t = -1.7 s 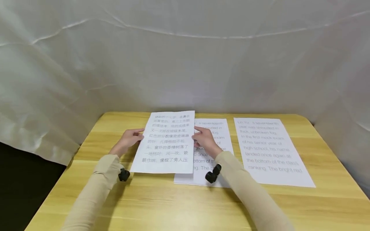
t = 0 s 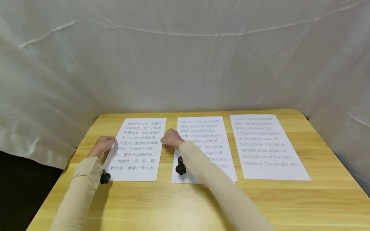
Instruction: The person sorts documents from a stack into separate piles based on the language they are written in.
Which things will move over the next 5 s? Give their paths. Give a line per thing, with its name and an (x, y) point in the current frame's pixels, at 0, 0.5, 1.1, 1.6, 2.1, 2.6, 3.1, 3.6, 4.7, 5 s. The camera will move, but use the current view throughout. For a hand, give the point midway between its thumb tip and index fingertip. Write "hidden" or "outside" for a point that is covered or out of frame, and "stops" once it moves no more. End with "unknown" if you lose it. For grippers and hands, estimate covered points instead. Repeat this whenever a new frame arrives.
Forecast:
white sheet with English text: (202, 147) (202, 147) (202, 147) (202, 147) (202, 147) (202, 148) (202, 148) (202, 147) (210, 141) (219, 142)
right hand: (166, 142) (173, 136) (203, 132) (225, 130) (230, 133) (226, 139) (224, 135) (225, 135) (233, 131) (242, 131)

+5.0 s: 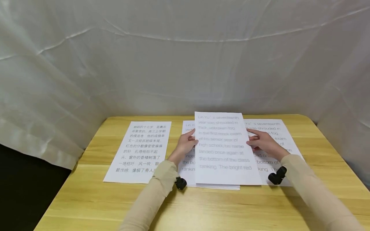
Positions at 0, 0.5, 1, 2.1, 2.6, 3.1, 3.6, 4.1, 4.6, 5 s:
white sheet with English text: (223, 146) (240, 146) (256, 147) (272, 149) stops
left hand: (197, 134) (213, 133) (229, 134) (244, 140) unknown
right hand: (247, 135) (263, 135) (279, 136) (297, 138) (298, 140) (296, 138) (267, 135) (242, 139) (231, 139) (233, 139)

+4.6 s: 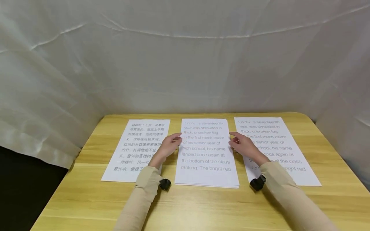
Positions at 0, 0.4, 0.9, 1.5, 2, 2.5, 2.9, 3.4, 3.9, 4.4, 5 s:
white sheet with English text: (206, 150) (206, 150) (206, 151) (206, 150) (206, 150) (207, 143) (208, 142) (199, 143) (187, 146) (172, 146) (180, 146)
left hand: (183, 136) (181, 138) (183, 141) (183, 136) (185, 135) (182, 134) (182, 133) (175, 132) (163, 135) (149, 135) (154, 136)
right hand: (231, 137) (232, 137) (230, 137) (229, 137) (229, 136) (233, 133) (234, 132) (227, 132) (214, 134) (199, 134) (206, 134)

